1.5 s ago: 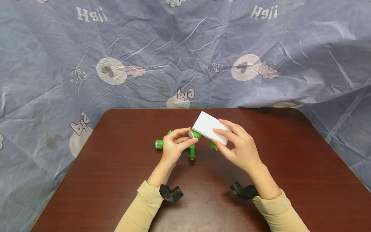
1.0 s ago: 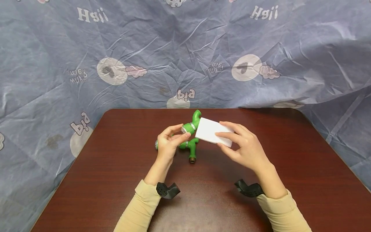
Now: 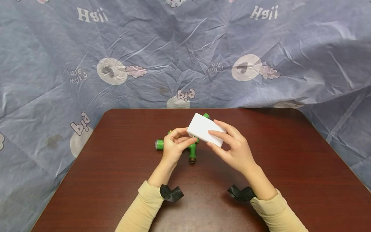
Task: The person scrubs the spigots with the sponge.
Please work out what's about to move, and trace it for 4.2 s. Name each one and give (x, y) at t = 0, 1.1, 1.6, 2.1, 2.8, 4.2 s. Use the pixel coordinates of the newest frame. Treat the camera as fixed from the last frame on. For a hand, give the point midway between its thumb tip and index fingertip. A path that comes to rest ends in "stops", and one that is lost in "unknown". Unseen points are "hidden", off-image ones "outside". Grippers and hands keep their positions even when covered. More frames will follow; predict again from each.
white rectangular sponge: (206, 130) (230, 115) (231, 114) stops
green spigot: (206, 116) (214, 141) (214, 141) (213, 144) (209, 145) (211, 147)
left hand: (197, 135) (208, 141) (210, 141) (209, 142) (205, 140) (187, 141)
right hand: (214, 137) (237, 123) (238, 123) stops

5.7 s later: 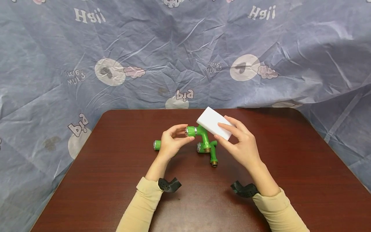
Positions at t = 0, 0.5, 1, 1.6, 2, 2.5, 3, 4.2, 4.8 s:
white rectangular sponge: (214, 122) (207, 129) (206, 130) (209, 129) (214, 128) (205, 137) (219, 124) (209, 128) (210, 125)
green spigot: (202, 131) (198, 137) (195, 138) (189, 129) (193, 124) (195, 122) (193, 123) (194, 131) (194, 133)
left hand: (194, 132) (198, 134) (197, 134) (190, 129) (186, 127) (188, 128) (184, 126) (193, 133) (195, 135)
right hand: (222, 132) (215, 137) (215, 137) (218, 137) (222, 136) (214, 143) (226, 132) (219, 137) (217, 134)

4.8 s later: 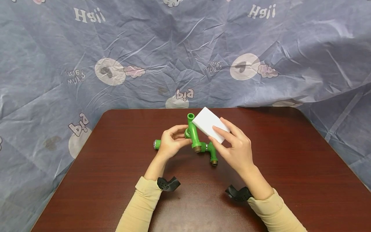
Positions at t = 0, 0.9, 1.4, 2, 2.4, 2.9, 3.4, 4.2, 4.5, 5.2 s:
white rectangular sponge: (210, 124) (205, 140) (211, 125) (218, 120) (215, 122) (213, 125) (209, 128) (208, 128) (210, 126) (206, 130)
green spigot: (192, 130) (190, 125) (201, 139) (200, 135) (204, 134) (202, 133) (194, 133) (195, 136) (202, 135) (199, 140)
left hand: (195, 134) (193, 133) (202, 140) (201, 138) (202, 138) (199, 135) stops
right hand: (217, 133) (214, 147) (219, 134) (226, 130) (222, 132) (220, 134) (217, 137) (216, 137) (218, 135) (214, 138)

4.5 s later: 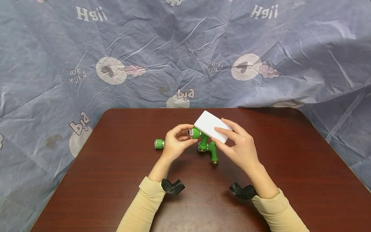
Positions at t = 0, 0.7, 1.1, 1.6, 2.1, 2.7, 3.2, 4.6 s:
white rectangular sponge: (212, 126) (207, 129) (208, 128) (219, 123) (217, 124) (210, 127) (207, 130) (215, 130)
green spigot: (203, 135) (200, 140) (202, 138) (205, 134) (203, 134) (201, 137) (202, 142) (197, 132)

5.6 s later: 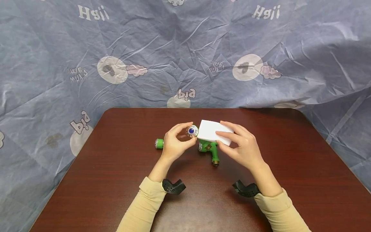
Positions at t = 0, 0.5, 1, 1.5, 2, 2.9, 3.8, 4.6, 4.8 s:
white rectangular sponge: (214, 132) (212, 134) (215, 131) (210, 132) (210, 131) (212, 128) (219, 124) stops
green spigot: (199, 139) (191, 130) (197, 136) (204, 144) (204, 143) (202, 142) (199, 142) (200, 137) (201, 135)

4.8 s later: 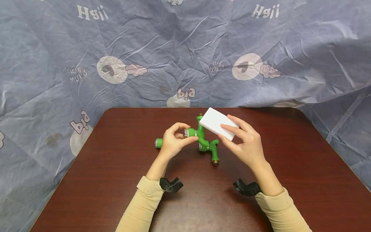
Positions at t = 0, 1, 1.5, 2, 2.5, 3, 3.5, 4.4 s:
white rectangular sponge: (218, 123) (207, 132) (216, 125) (217, 123) (206, 133) (220, 121) (214, 125) (209, 129)
green spigot: (201, 134) (204, 118) (205, 135) (210, 137) (206, 119) (206, 132) (203, 133) (192, 132)
right hand: (226, 131) (216, 139) (223, 134) (225, 132) (215, 141) (226, 131) (222, 133) (218, 137)

